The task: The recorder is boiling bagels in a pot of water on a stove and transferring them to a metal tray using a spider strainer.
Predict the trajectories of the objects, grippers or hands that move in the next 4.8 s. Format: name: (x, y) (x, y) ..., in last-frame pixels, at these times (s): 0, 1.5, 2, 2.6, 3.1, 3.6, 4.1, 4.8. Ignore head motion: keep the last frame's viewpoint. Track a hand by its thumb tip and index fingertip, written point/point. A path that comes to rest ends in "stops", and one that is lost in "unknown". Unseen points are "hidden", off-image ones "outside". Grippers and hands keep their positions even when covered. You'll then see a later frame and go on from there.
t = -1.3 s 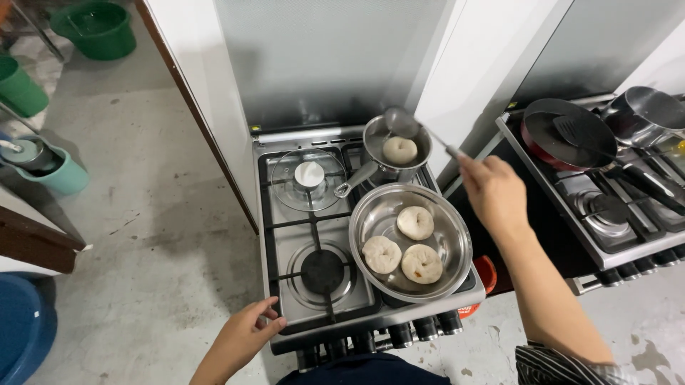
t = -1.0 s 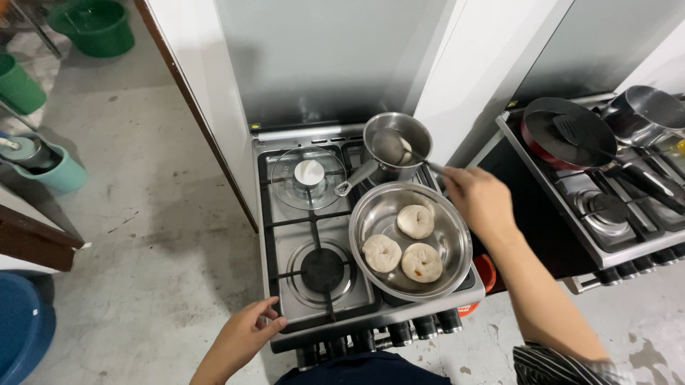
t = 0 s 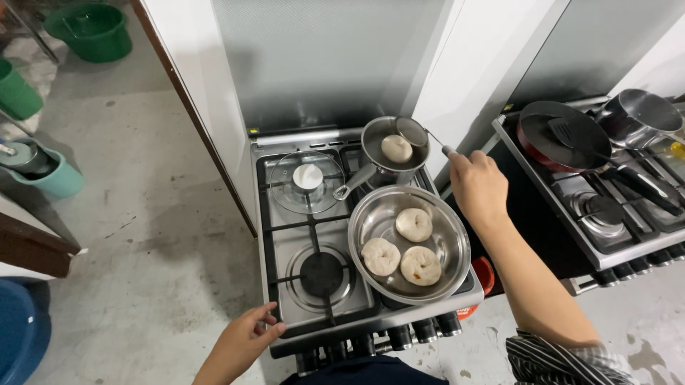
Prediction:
right hand: (454, 165)/(452, 158) (465, 162)/(468, 158) (457, 157)/(460, 152) (473, 155)/(475, 148) (467, 153)/(470, 148) (480, 160)/(481, 150) (472, 161)/(471, 153) (488, 157)/(491, 149)

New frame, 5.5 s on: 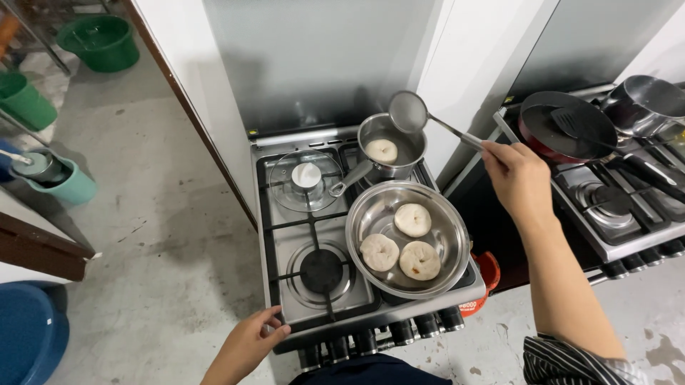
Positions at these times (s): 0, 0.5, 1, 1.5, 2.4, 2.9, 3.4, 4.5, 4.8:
mesh spider strainer: (447, 127) (424, 152) (427, 123) (430, 140) (432, 123) (435, 138) (424, 154) (438, 155) (444, 146)
pale dough bagel: (381, 151) (381, 151) (381, 151) (381, 151) (381, 151) (381, 151) (381, 151) (383, 120) (380, 111)
left hand: (288, 328)/(281, 310) (285, 325)/(278, 311) (276, 321)/(269, 301) (273, 324)/(265, 307) (272, 326)/(264, 309) (270, 331)/(263, 312) (275, 332)/(267, 310) (279, 325)/(272, 310) (272, 327)/(265, 307)
right hand: (485, 154)/(485, 143) (441, 150)/(446, 151) (462, 146)/(465, 137) (452, 151)/(455, 149) (462, 140)/(466, 135) (461, 150)/(465, 148) (440, 147)/(447, 149) (482, 164)/(474, 165) (491, 154)/(482, 157)

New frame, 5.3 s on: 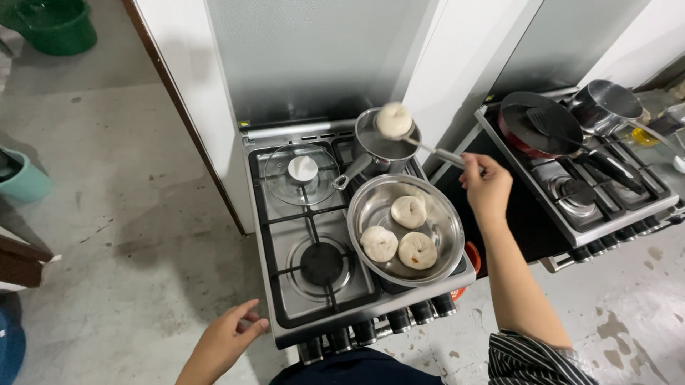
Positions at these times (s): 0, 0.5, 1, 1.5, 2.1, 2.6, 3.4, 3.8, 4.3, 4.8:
mesh spider strainer: (430, 149) (410, 161) (417, 163) (422, 172) (445, 196) (584, 355) outside outside outside outside
pale dough bagel: (394, 120) (372, 138) (381, 134) (393, 136) (411, 158) (536, 246) outside outside outside outside
left hand: (266, 320)/(256, 302) (265, 320)/(254, 304) (262, 318)/(254, 298) (266, 305)/(261, 291) (264, 296)/(262, 286) (339, 288)/(346, 276) outside outside outside outside
right hand: (467, 155)/(463, 157) (438, 166)/(439, 164) (455, 169)/(449, 172) (458, 184)/(451, 186) (491, 208)/(485, 209) outside outside outside outside outside

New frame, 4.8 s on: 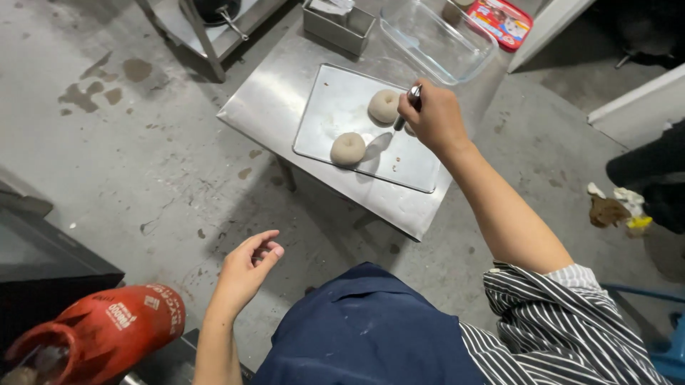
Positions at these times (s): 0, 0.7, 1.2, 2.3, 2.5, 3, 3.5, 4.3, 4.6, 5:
mesh spider strainer: (396, 126) (468, 135) (490, 139) (473, 157) (469, 161) (458, 157) (449, 166) (404, 144) (240, 222) outside
pale dough bagel: (385, 106) (385, 106) (385, 106) (390, 108) (389, 112) (411, 132) (414, 143) (328, 137) (118, 305) outside
left hand: (281, 250)/(276, 234) (348, 191)/(340, 182) (370, 100)/(357, 98) (390, 107)/(368, 112) (389, 114)/(371, 116) (410, 139)/(393, 125) (412, 148)/(396, 131) (298, 278)/(276, 266) outside outside
right hand: (400, 97)/(413, 98) (500, 110)/(505, 116) (534, 138)/(530, 136) (527, 159)/(517, 156) (521, 161)/(511, 159) (504, 162)/(496, 161) (495, 176)/(484, 174) (460, 142)/(450, 138) (301, 188)/(289, 184) outside

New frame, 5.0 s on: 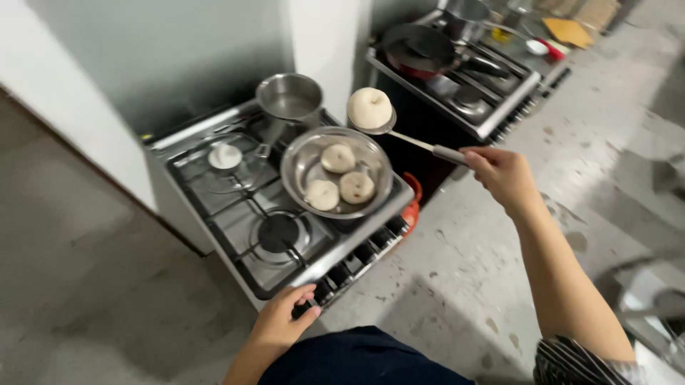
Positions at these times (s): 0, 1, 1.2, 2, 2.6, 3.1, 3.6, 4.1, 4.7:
mesh spider strainer: (417, 142) (315, 84) (325, 65) (336, 81) (278, 183) (247, 250) (231, 256) (276, 195) (353, 74)
pale dough bagel: (368, 108) (295, 110) stops
left hand: (319, 307)/(315, 287) (277, 298)/(261, 288) (271, 303)/(256, 291) (254, 327)/(240, 313) (289, 296)/(290, 281) (294, 292)/(303, 283) (289, 292)/(299, 285) (319, 236)/(328, 221) (332, 257)/(331, 246)
right hand: (469, 154)/(464, 152) (328, 79)/(330, 78) (344, 71)/(347, 68) (358, 98)/(358, 91) (326, 226)/(309, 215) (304, 289)/(294, 263) (302, 297)/(291, 268) (321, 258)/(324, 240) (384, 92)/(381, 80)

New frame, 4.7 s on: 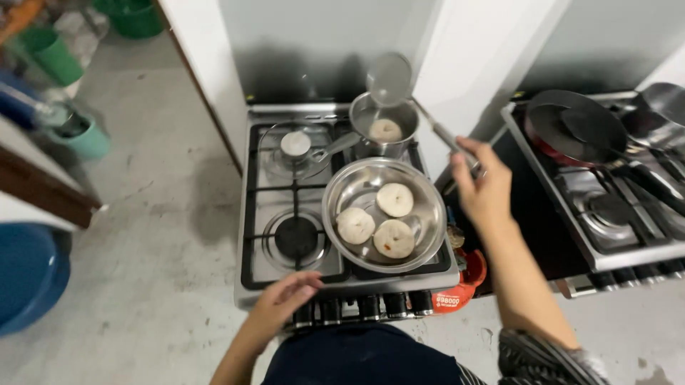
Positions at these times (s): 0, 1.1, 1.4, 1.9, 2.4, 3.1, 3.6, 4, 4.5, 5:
mesh spider strainer: (430, 121) (501, 220) (499, 223) (494, 214) (504, 216) (455, 197) (424, 209) (438, 235) outside outside
wrinkled dough bagel: (355, 226) (355, 226) (355, 226) (355, 226) (355, 226) (357, 217) (356, 210) (379, 214) (449, 349) outside
left hand: (309, 290)/(320, 278) (355, 228)/(358, 213) (354, 232)/(354, 218) (357, 229)/(351, 214) (358, 251)/(369, 217) (357, 236)/(362, 204) (362, 221)/(359, 192) (384, 241)/(383, 193) (407, 370)/(456, 320) outside
right hand: (455, 155)/(461, 141) (561, 215)/(555, 225) (550, 215)/(546, 218) (541, 204)/(539, 210) (555, 207)/(552, 215) (492, 208)/(492, 201) (464, 204)/(458, 203) (494, 239)/(485, 239) outside outside

